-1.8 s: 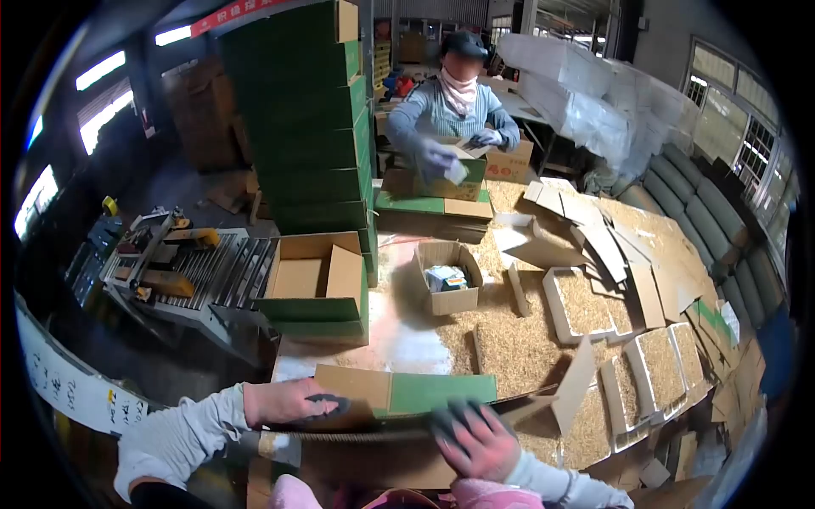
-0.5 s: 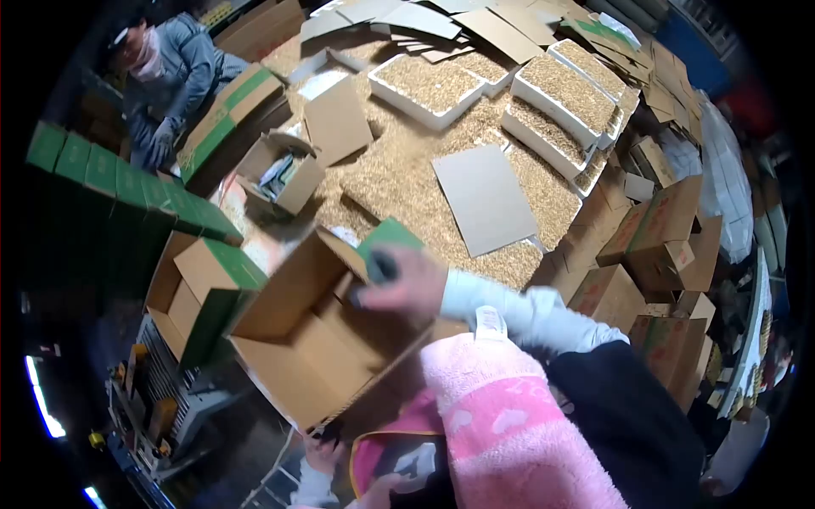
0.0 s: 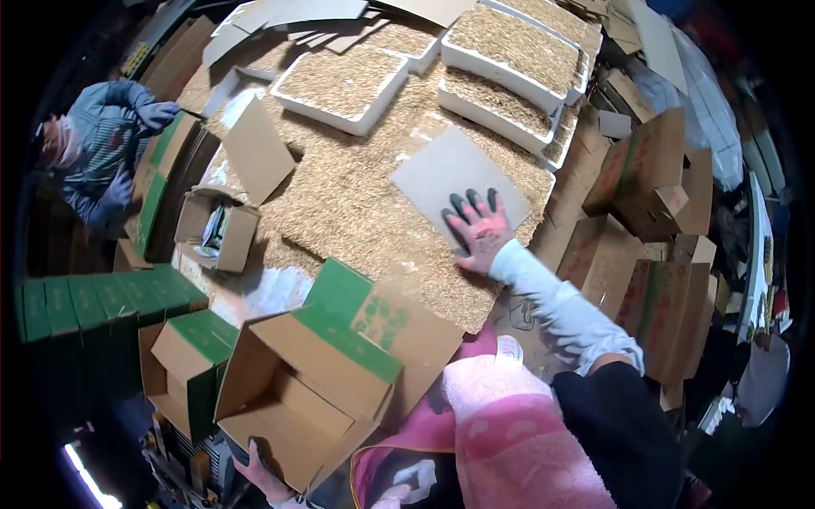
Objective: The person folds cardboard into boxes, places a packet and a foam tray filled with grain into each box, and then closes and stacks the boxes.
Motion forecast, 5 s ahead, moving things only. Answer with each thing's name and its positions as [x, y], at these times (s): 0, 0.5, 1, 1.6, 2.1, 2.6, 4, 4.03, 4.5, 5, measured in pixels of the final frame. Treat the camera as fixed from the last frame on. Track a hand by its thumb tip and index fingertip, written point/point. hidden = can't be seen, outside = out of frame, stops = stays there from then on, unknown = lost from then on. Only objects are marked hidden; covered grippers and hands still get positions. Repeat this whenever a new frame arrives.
green and brown cardboard box: [306, 394] [311, 404] [349, 303] [421, 300] [421, 300] [421, 300] [162, 384] [167, 373] [159, 384] [159, 384]
green and brown cardboard box: [382, 324] [382, 324] [382, 324] [382, 324] [382, 324] [382, 324] [382, 324] [382, 324] [335, 384] [290, 433]
grey cardboard sheet: [458, 188] [488, 186] [238, 294] [261, 404] [245, 356] [239, 354] hidden hidden hidden hidden
foam tray of grain: [520, 178] [488, 193] [301, 321] [314, 346] hidden hidden hidden hidden hidden hidden
small printed packet: hidden hidden hidden hidden hidden [190, 224] [161, 384] [161, 387] [153, 416] [153, 416]
left hand: [249, 443]/[237, 437] [250, 441]/[232, 444] [231, 403]/[212, 384] [235, 386]/[219, 365] [206, 226]/[203, 229] [200, 214]/[196, 223] [198, 426]/[198, 425] [202, 428]/[204, 428] [314, 449]/[295, 452] [258, 498]/[267, 489]
right hand: [459, 255]/[455, 211] [534, 200]/[538, 191] [373, 239]/[346, 236] [339, 301]/[337, 267] [326, 313]/[290, 286] [336, 342]/[301, 322] [163, 342]/[172, 327] [163, 343]/[172, 326] [309, 403]/[275, 377] [260, 459]/[244, 449]

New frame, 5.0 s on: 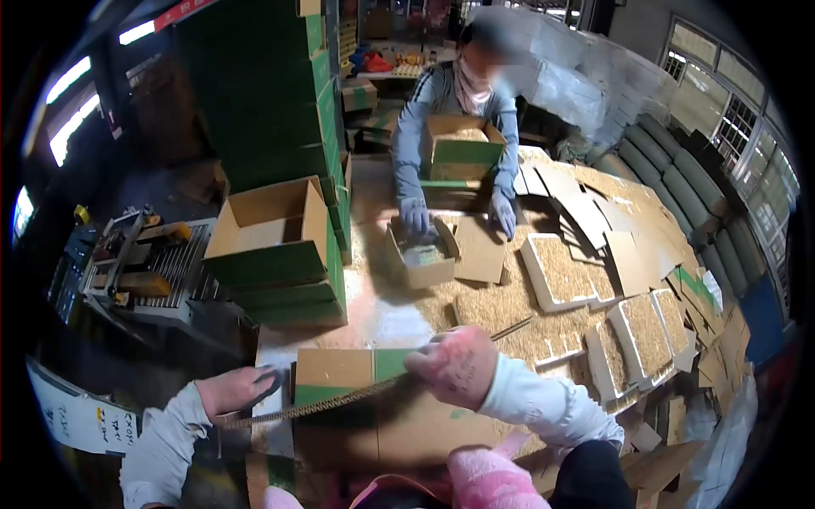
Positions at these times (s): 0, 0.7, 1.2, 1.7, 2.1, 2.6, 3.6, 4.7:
green and brown cardboard box: [369, 392] [400, 360] [406, 380] [381, 399] [373, 388] [376, 390] [437, 435] [465, 383]
foam tray of grain: [517, 401] [517, 401] [517, 401] [517, 401] [517, 401] [548, 396] [475, 370] [467, 373]
left hand: [278, 388]/[286, 393] [412, 362]/[440, 343] [345, 339]/[321, 287] [309, 395]/[309, 374] [308, 356]/[303, 342] [315, 364]/[310, 345] [405, 333]/[408, 305] [424, 206]/[421, 209]
right hand: [425, 377]/[428, 362] [466, 393]/[441, 382] [453, 374]/[492, 325] [447, 401]/[458, 377] [517, 454]/[528, 457] [578, 414]/[594, 404] [536, 371]/[543, 350] [577, 232]/[578, 225]

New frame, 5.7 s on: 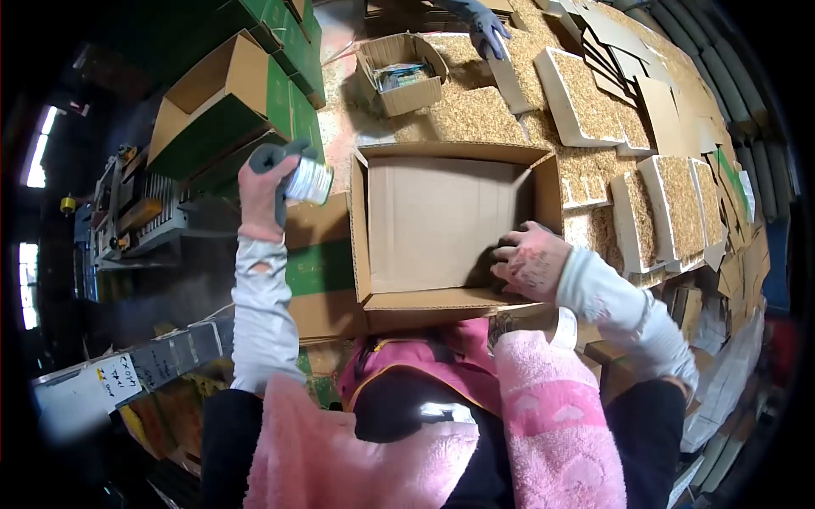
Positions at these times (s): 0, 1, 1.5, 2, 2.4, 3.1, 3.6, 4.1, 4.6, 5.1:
green and brown cardboard box: [452, 229] [183, 87] [193, 97] stops
green and brown cardboard box: [325, 267] [325, 267] [349, 253] [309, 255] [302, 253] [387, 186] [364, 241] [364, 237] [358, 243] [352, 248]
foam tray of grain: [478, 118] [478, 118] [478, 118] [478, 118] [478, 118] [478, 118] [478, 118] [478, 118] [478, 118] [456, 106]
cardboard sheet: [442, 225] [159, 72] [180, 94] stops
left hand: [293, 154]/[289, 153] [176, 163]/[177, 168] [295, 294]/[274, 289] [220, 260]/[226, 249] [244, 215]/[247, 183] [421, 196]/[452, 185] [303, 235]/[300, 175] [283, 230]/[278, 207] [282, 224]/[276, 200] [279, 234]/[270, 207]
right hand: [509, 288]/[497, 270] [232, 67]/[262, 60] [350, 259]/[349, 214] [393, 235]/[394, 219] [442, 278]/[426, 268] [474, 268]/[493, 186] [455, 224]/[480, 176] [475, 165]/[484, 150] [485, 195]/[496, 172] [490, 123]/[515, 131]

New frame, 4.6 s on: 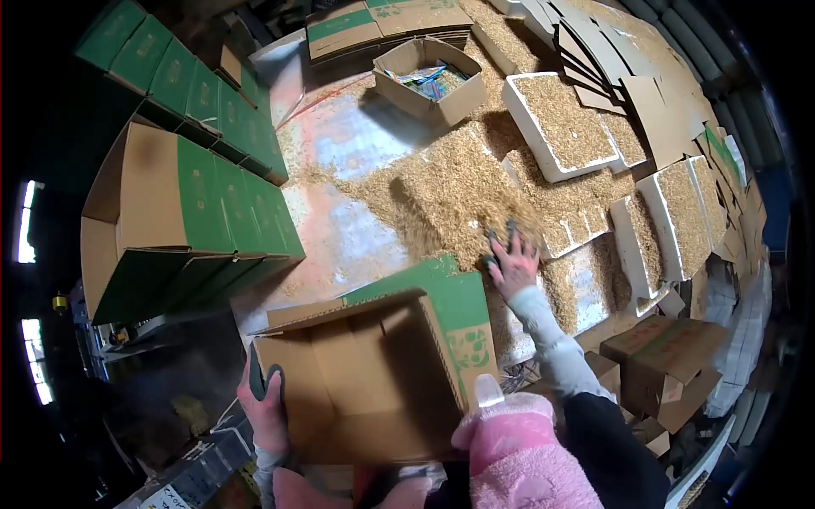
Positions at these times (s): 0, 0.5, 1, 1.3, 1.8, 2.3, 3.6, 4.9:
green and brown cardboard box: [359, 379] [353, 377] [377, 366] [389, 417] [410, 336] [431, 303] stops
foam tray of grain: [458, 185] [429, 157] [362, 168] [368, 304] [420, 323] [434, 311] stops
brown cardboard sheet: hidden hidden hidden hidden hidden hidden outside [471, 362]
left hand: [277, 373]/[261, 343] [276, 376]/[258, 346] [299, 345]/[278, 323] [292, 311]/[306, 287] [313, 328]/[298, 297] [456, 316]/[452, 268] [175, 404]/[169, 354] [355, 455]/[353, 422]
right hand: [481, 263]/[489, 234] [472, 170]/[500, 172] [486, 157]/[482, 155] [474, 297]/[464, 276] [489, 319]/[488, 288] [649, 124]/[650, 124] [672, 98]/[660, 92] [628, 94]/[633, 93]

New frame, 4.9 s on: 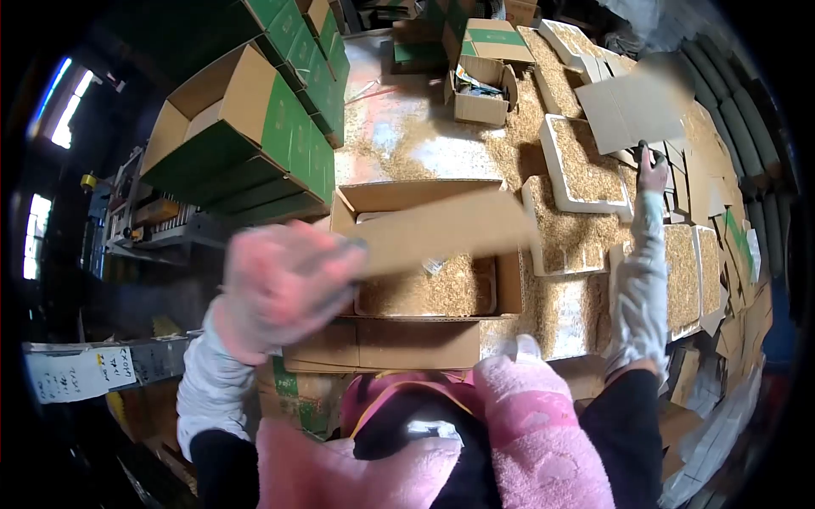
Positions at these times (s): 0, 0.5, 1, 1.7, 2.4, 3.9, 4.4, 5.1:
green and brown cardboard box: [427, 255] [428, 251] [367, 89] [188, 108] stops
green and brown cardboard box: [376, 341] [376, 341] [376, 341] [372, 303] [464, 266] [480, 218] [505, 220] [492, 247]
brown cardboard sheet: [439, 229] [423, 256] [450, 95] hidden hidden hidden hidden hidden
grey cardboard sheet: [630, 111] [610, 117] hidden hidden hidden hidden hidden hidden
left hand: [332, 282]/[346, 245] [308, 234]/[323, 228] [180, 199]/[158, 198] [293, 319]/[291, 306] [358, 297]/[331, 270] [421, 162]/[429, 111] [540, 195]/[560, 168] [438, 326]/[400, 293]
right hand: [641, 145]/[647, 146] [526, 254]/[516, 237] [487, 155]/[473, 141] [365, 301]/[369, 263] [469, 298]/[473, 255] [592, 273]/[589, 263] [555, 236]/[581, 184] [625, 228]/[594, 214]

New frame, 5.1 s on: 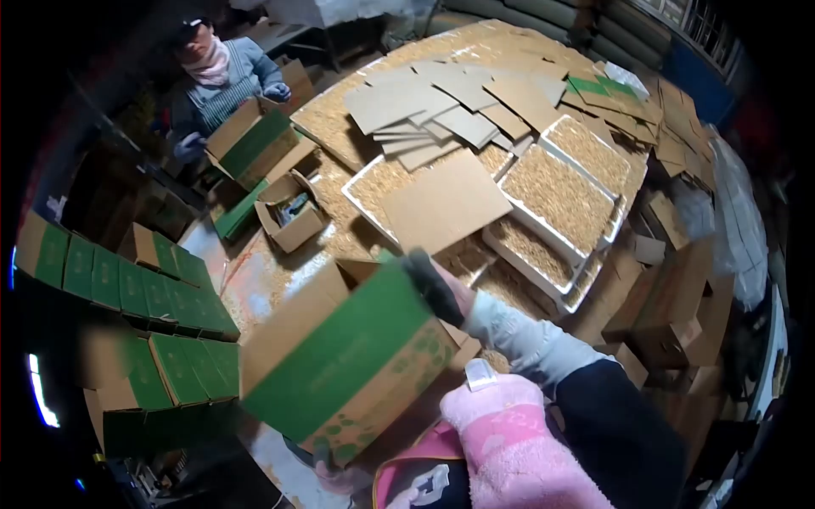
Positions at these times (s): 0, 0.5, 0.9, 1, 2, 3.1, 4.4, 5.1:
green and brown cardboard box: [346, 363] [351, 355] [352, 353] [352, 350] [397, 389] [398, 324] [389, 325] [61, 311]
foam tray of grain: [556, 200] [556, 200] [543, 190] [539, 190] [371, 326] [393, 332] hidden hidden
brown cardboard sheet: [446, 204] [446, 204] [446, 204] [446, 204] [446, 204] [416, 216] [392, 328] hidden
left hand: [360, 440]/[315, 439] [285, 369]/[267, 355] [283, 369]/[262, 355] [283, 373]/[259, 359] [285, 346]/[284, 333] [253, 200]/[248, 206] [337, 369]/[324, 348] [119, 446]/[116, 437]
right hand: [406, 277]/[384, 280] [554, 217]/[577, 203] [583, 206]/[578, 206] [520, 243]/[517, 241] [411, 288]/[411, 259] [446, 167]/[444, 166] [454, 292]/[445, 280] [86, 296]/[88, 296]

